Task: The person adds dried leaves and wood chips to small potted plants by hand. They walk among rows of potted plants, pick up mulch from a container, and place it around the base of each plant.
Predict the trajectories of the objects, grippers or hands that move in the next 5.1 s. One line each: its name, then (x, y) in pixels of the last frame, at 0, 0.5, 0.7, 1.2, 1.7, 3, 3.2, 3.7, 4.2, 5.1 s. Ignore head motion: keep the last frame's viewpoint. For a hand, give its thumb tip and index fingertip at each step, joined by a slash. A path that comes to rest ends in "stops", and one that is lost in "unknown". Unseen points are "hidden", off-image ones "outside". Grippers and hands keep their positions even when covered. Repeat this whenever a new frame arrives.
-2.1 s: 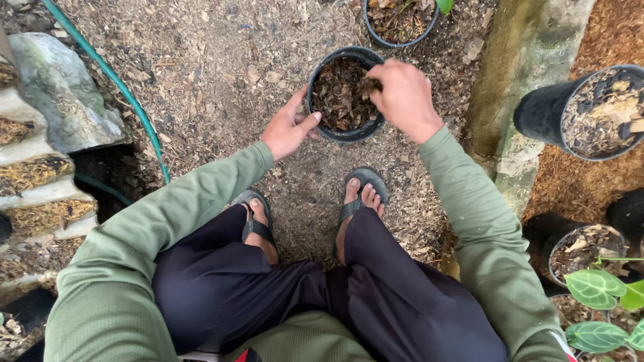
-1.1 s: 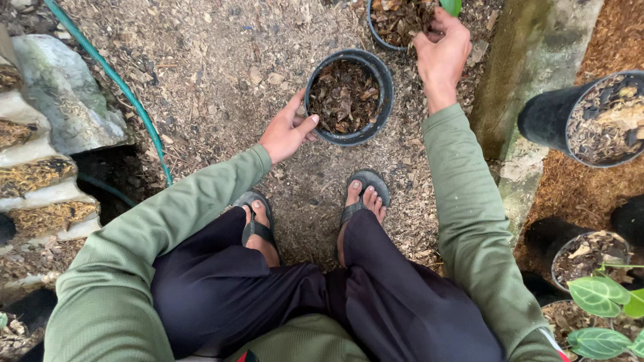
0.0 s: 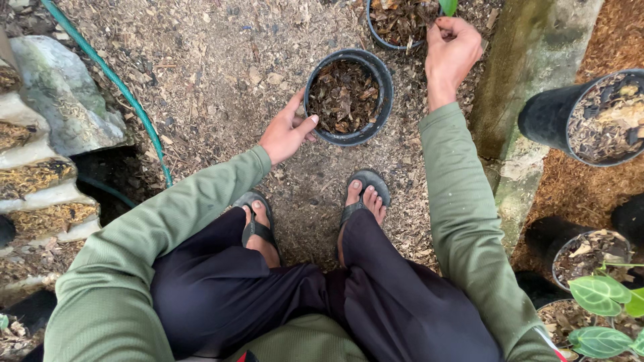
right hand: (436, 25)/(440, 18) (431, 43)/(434, 36) (410, 57)/(418, 52) (411, 36)/(413, 32) (430, 45)/(428, 27) (426, 42)/(418, 22) (417, 47)/(404, 25) (425, 45)/(412, 12) (416, 55)/(398, 13) (425, 30)/(425, 22)

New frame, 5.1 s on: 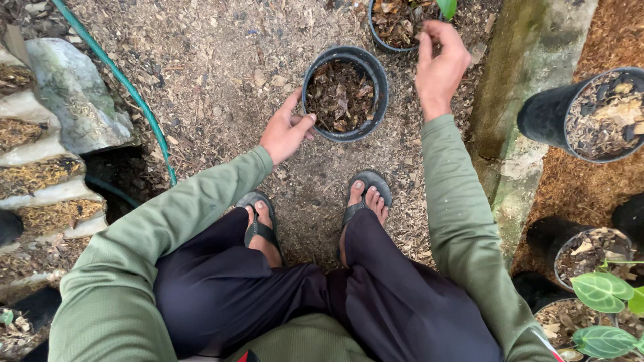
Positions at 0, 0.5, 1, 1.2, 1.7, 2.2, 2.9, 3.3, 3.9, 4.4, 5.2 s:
larger black pot of leaf mulch: (344, 94) (345, 96) (347, 96) (346, 97) (339, 101) (340, 102) (341, 99) (306, 51) (291, 43) (292, 40) (297, 23)
small pot with one-leaf seedling: (404, 18) (404, 18) (404, 18) (405, 17) (399, 23) (392, 24) (390, 18) stops
left hand: (312, 118)/(301, 85) (312, 121)/(302, 88) (315, 122)/(301, 89) (313, 125)/(301, 91) (304, 126)/(296, 93) (306, 126)/(296, 95) (304, 118)/(298, 86) (273, 84)/(259, 57) (250, 79)/(259, 78) (257, 70)/(265, 60) (263, 86)/(272, 87)
right hand: (425, 33)/(425, 26) (425, 58)/(422, 39) (432, 43)/(443, 32) (426, 39)/(430, 31) (431, 27)/(429, 19) (427, 17)/(424, 11) (378, 71)/(382, 58) (378, 64)/(380, 53) (333, 59)/(334, 45) (314, 33)/(313, 25) (319, 11)/(328, 10)

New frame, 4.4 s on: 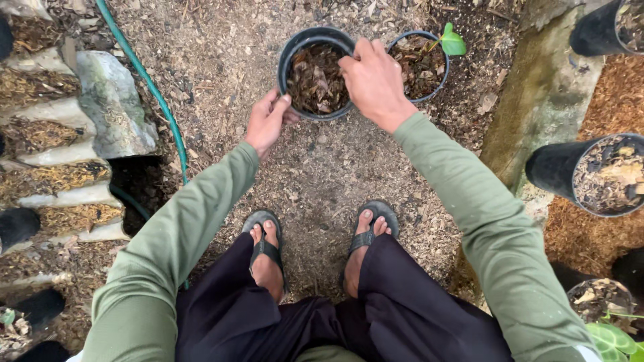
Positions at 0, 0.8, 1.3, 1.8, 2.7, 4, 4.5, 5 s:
larger black pot of leaf mulch: (319, 73) (325, 59) stops
small pot with one-leaf seedling: (417, 66) (417, 66) (417, 66) (415, 66) (415, 68) (411, 70) (402, 103) (402, 105)
left hand: (285, 98)/(293, 90) (288, 113)/(295, 114) (294, 135)/(296, 128) (295, 140)/(299, 135) (304, 148)/(306, 139) (389, 97)/(373, 84) (386, 136)/(381, 127) (371, 122)/(372, 124)
right hand: (345, 73)/(345, 66) (350, 53)/(358, 53) (349, 50)/(351, 42) (428, 89)/(431, 80) (446, 87)/(446, 80) (431, 99)/(428, 90) (425, 120)/(422, 109) (422, 130)/(422, 118)

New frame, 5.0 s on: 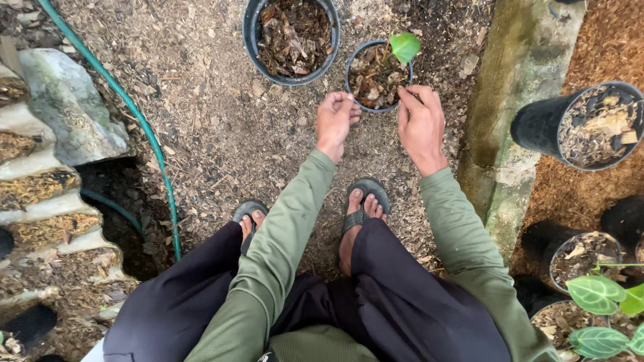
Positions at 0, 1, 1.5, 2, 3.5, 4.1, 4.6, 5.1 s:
left hand: (350, 97)/(352, 100) (348, 99)/(350, 103) (351, 108)/(355, 113) (347, 118)/(353, 119) (344, 114)/(349, 111) (344, 117)/(350, 112) (340, 116)/(346, 112) (338, 116)/(345, 112)
right hand: (402, 100)/(401, 88) (402, 95)/(404, 88) (401, 56)/(403, 48) (271, 75)/(264, 55) (398, 96)/(403, 84) (369, 110)/(371, 103) (368, 115)/(370, 105) (377, 113)/(379, 105)

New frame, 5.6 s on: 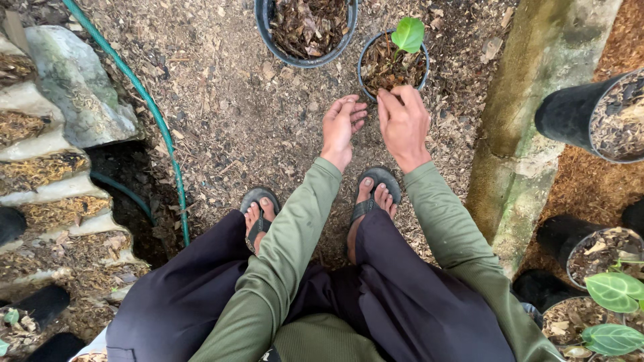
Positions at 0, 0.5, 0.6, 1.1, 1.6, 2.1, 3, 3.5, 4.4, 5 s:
small pot with one-leaf seedling: (393, 66) (393, 66) (393, 66) (393, 66) (393, 66) (394, 68) (399, 59) (398, 57) (404, 51) (404, 51)
left hand: (350, 101)/(357, 97) (349, 101)/(356, 97) (348, 101)/(355, 96) (348, 101)/(355, 97) (343, 95)/(351, 90) (349, 75)/(354, 68) (364, 99)/(368, 98) (365, 95)/(371, 83) (363, 104)/(376, 93) (366, 104)/(376, 94)
right hand: (379, 97)/(382, 92) (389, 99)/(389, 95) (398, 93)/(397, 89) (412, 91)/(406, 79) (422, 88)/(424, 82) (411, 98)/(413, 93) (433, 55)/(433, 42) (431, 43)/(431, 30) (315, 47)/(327, 42) (331, 34)/(334, 31)

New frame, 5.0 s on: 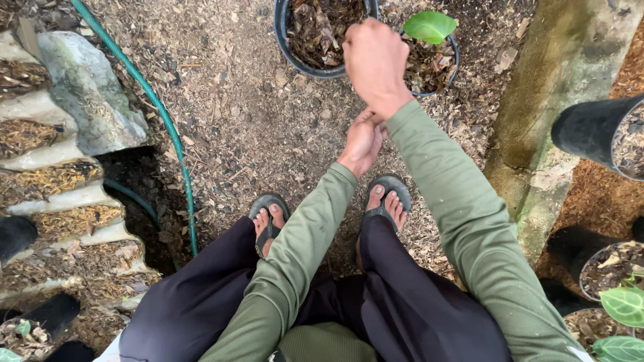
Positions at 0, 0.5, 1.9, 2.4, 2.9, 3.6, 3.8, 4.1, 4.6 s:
pinch of dried leaf mulch: hidden (353, 44) (448, 79) (439, 86) (434, 84) hidden hidden hidden hidden
right hand: (350, 44)/(353, 41) (357, 57)/(357, 49) (456, 88)/(455, 79) (441, 95)/(444, 85) (441, 103)/(433, 90) (452, 93)/(454, 88) (457, 95)/(453, 84) (459, 98)/(454, 81) (446, 109)/(441, 95)

